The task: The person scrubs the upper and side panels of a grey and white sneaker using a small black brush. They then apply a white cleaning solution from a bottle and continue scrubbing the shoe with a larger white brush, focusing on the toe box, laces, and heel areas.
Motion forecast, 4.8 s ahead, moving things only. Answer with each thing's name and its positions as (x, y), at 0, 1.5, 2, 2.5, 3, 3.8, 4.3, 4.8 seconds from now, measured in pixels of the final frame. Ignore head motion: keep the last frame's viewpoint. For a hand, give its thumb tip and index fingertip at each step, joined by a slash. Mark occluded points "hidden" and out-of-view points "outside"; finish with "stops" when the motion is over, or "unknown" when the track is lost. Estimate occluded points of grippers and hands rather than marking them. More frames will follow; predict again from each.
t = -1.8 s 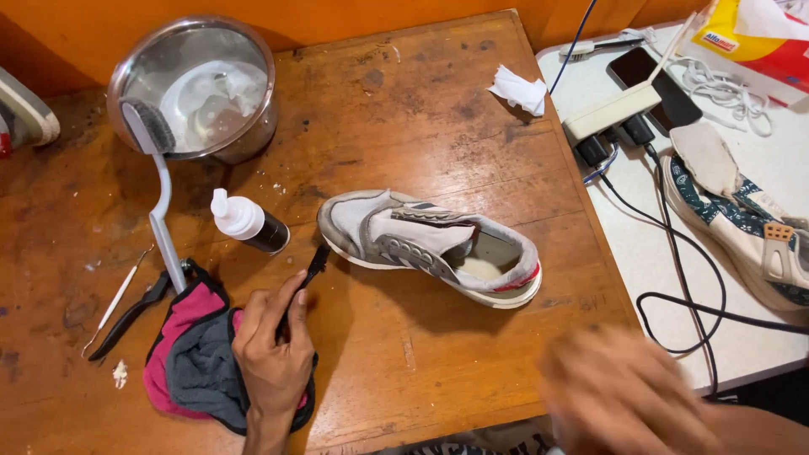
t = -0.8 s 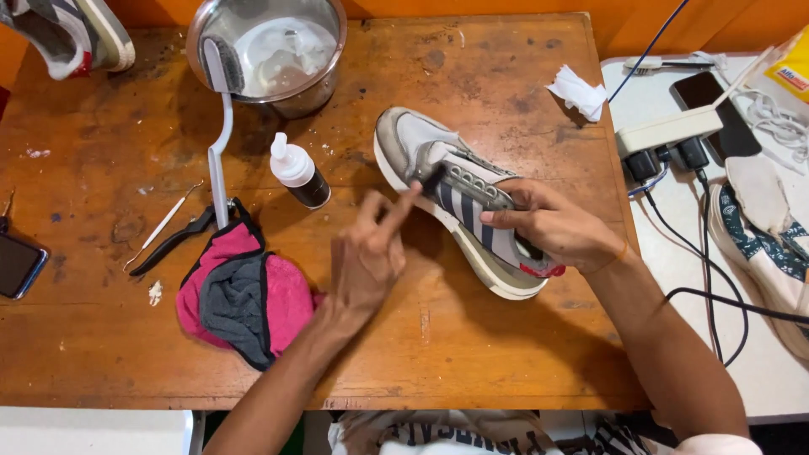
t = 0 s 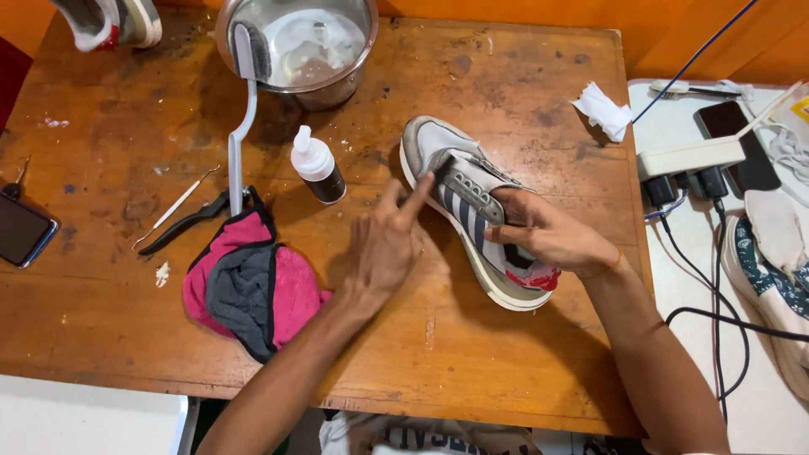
grey and white sneaker with red heel: (474, 209) (477, 209) (469, 215) (462, 234) (462, 234) (467, 221) (491, 208) (489, 201)
small black brush: (421, 187) (392, 199) (400, 208) (403, 226) (402, 221) (395, 215) (435, 184) (421, 189)
left hand: (411, 223)/(441, 183) (427, 209)/(431, 200) (437, 215)/(443, 208) (430, 223)/(434, 216) (423, 219)/(429, 212) (422, 213)/(425, 198) (434, 187)/(453, 175) (417, 201)/(443, 180)
right hand: (492, 233)/(479, 218) (486, 245)/(466, 220) (480, 259)/(460, 231) (469, 270)/(447, 242) (470, 266)/(459, 256) (477, 245)/(469, 237) (496, 233)/(496, 231) (488, 234)/(497, 238)

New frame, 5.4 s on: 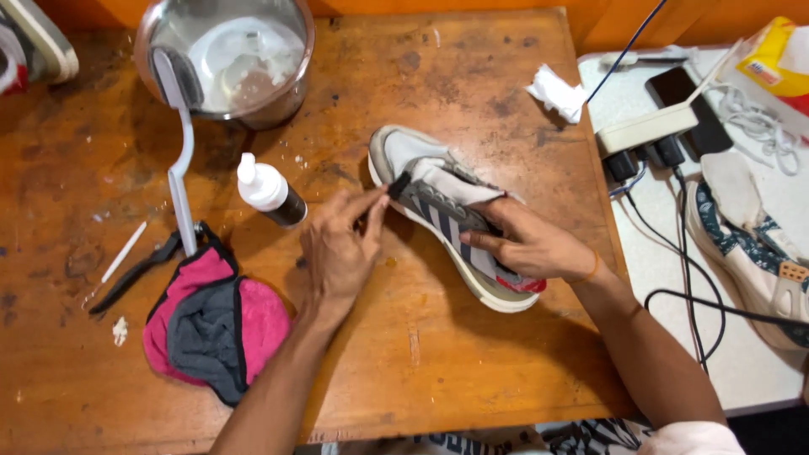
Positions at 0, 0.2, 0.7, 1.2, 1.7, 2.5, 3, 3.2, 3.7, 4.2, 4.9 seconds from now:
grey and white sneaker with red heel: (451, 212) (452, 218) (455, 214) (457, 218) (457, 220) (459, 212) (460, 216) (461, 216) (459, 216) (455, 218) (452, 236)
small black brush: (370, 211) (368, 217) (375, 215) (389, 222) (385, 219) (424, 247) (418, 236) (419, 237) (417, 237) (413, 235) (403, 246)
left hand: (390, 208)/(393, 198) (389, 211)/(393, 199) (397, 211)/(403, 201) (398, 210)/(402, 201) (404, 209)/(410, 198) (449, 236)/(455, 226) (447, 234)/(451, 229) (442, 230)/(449, 223) (442, 230)/(447, 230) (439, 227)/(444, 222) (425, 236)/(429, 213)
right hand: (453, 247)/(473, 252) (455, 241)/(466, 249) (458, 239)/(486, 247) (461, 244)/(474, 249) (452, 250)/(457, 246) (456, 246)/(472, 247) (460, 249)/(451, 242) (460, 250)/(449, 240) (465, 255)/(449, 237) (468, 257)/(448, 235) (476, 261)/(484, 262)

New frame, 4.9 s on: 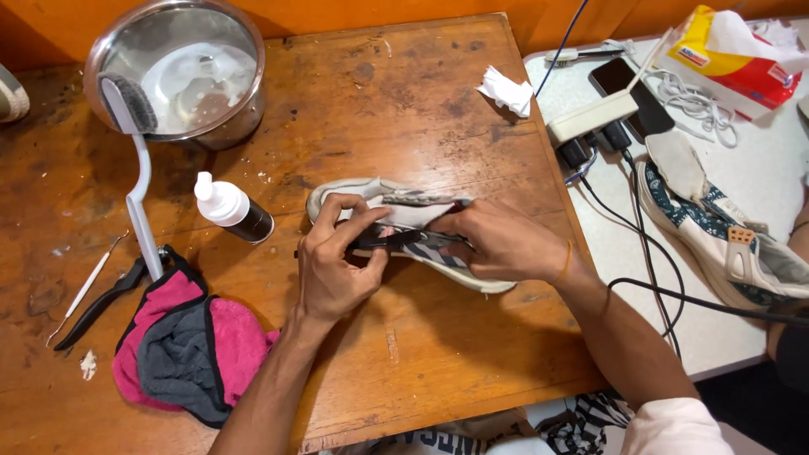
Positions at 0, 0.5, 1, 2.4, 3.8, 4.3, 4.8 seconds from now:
grey and white sneaker with red heel: (415, 230) (406, 212) (404, 213) (406, 203) (410, 212) stops
small black brush: (367, 244) (361, 256) (370, 249) (378, 253) (332, 218) (349, 215) (332, 213)
left hand: (388, 232)/(388, 209) (389, 226)/(390, 210) (393, 225)/(393, 216) (388, 240)/(395, 230) (365, 216)/(375, 206) (383, 221)/(389, 214) (361, 211)/(369, 199)
right hand: (441, 252)/(449, 254) (442, 231)/(431, 220) (444, 236)/(426, 219) (423, 240)/(426, 222) (440, 239)/(427, 225) stops

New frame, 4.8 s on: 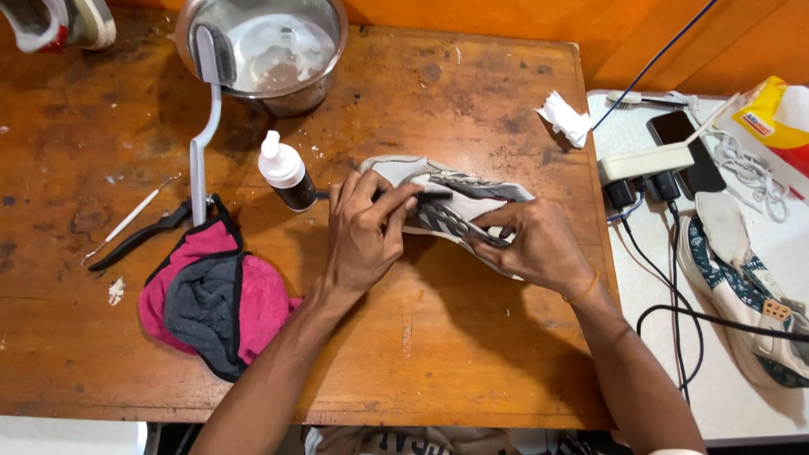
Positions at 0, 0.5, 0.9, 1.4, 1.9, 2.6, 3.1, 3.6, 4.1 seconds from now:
grey and white sneaker with red heel: (455, 210) (452, 210) (461, 211) (462, 213) (459, 213) (467, 208) (480, 201) (482, 201) (482, 212)
small black brush: (386, 196) (375, 216) (375, 204) (385, 206) (383, 204) (359, 219) (347, 252) stops
white pump bottle with black label: (287, 174) (287, 174) (287, 174) (287, 174) (287, 174) (287, 174) (287, 174) (370, 179) (454, 198)
left hand: (412, 200)/(421, 191) (399, 217)/(409, 180) (398, 192)/(410, 192) (415, 210)/(417, 211) (410, 210)/(415, 213) (367, 229)/(372, 205) (324, 213)/(301, 198) (395, 197)/(376, 148) (466, 229)/(473, 186)
right hand: (475, 245)/(470, 231) (464, 240)/(481, 228) (454, 237)/(453, 244) (433, 249)/(444, 257) (471, 230)/(424, 230) (438, 223)/(419, 204) (448, 223)/(421, 204) (442, 221)/(416, 203) (429, 238)/(416, 227)

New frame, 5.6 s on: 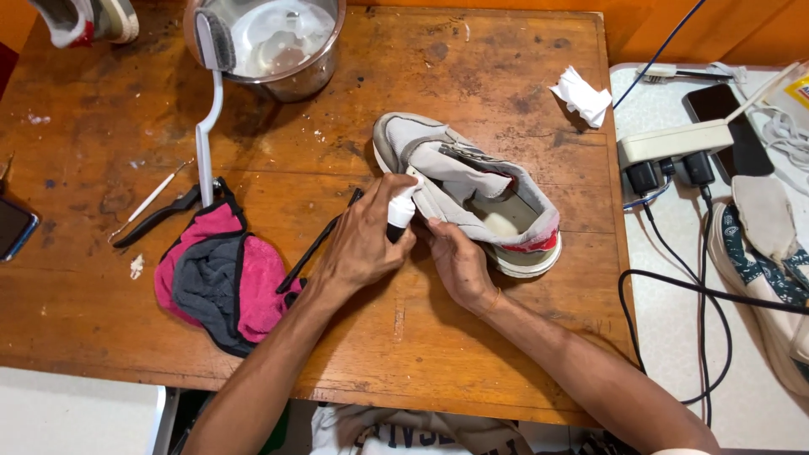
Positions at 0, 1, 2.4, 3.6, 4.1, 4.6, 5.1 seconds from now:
white pump bottle with black label: (399, 212) (376, 200) (264, 169) stops
long white scrub brush: (211, 116) (211, 116) (164, 63) (140, 32) (131, 60) (144, 90) (169, 106)
left hand: (404, 229)/(416, 180) (393, 219)/(381, 153) (213, 38)/(196, 8) (224, 69)/(216, 53) (194, 79)/(213, 56) (203, 82)/(217, 61) (222, 78)/(230, 49)
right hand: (435, 222)/(422, 211) (433, 218)/(409, 204) (429, 214)/(410, 187) (435, 203)/(416, 181) (430, 207)/(416, 182) (430, 209)/(411, 195) (432, 210)/(415, 192)

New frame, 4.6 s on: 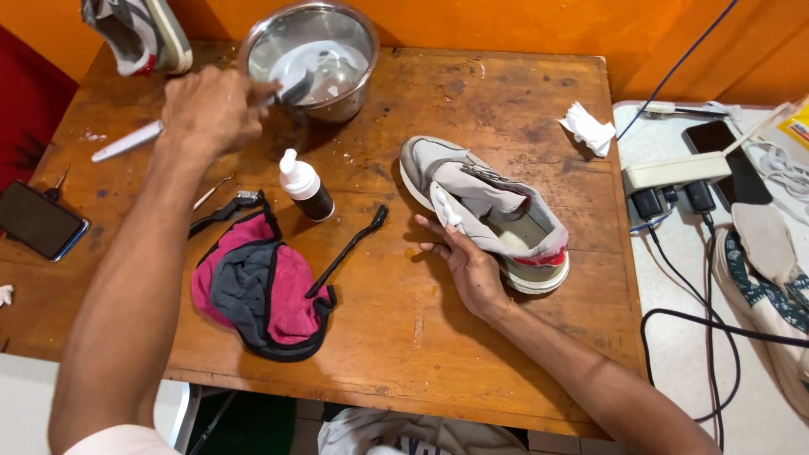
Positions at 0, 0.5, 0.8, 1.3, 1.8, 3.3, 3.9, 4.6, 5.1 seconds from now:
long white scrub brush: (206, 116) (225, 130) (240, 105) (253, 96) (247, 94) (358, 200) (353, 198) (356, 196) (369, 209)
left hand: (255, 110)/(267, 94) (270, 108)/(279, 84) (269, 119)/(278, 69) (257, 119)/(255, 51) (253, 107)/(272, 55) (423, 218)/(451, 193) (426, 238)/(453, 183) (428, 245)/(451, 193) (429, 249)/(452, 198)

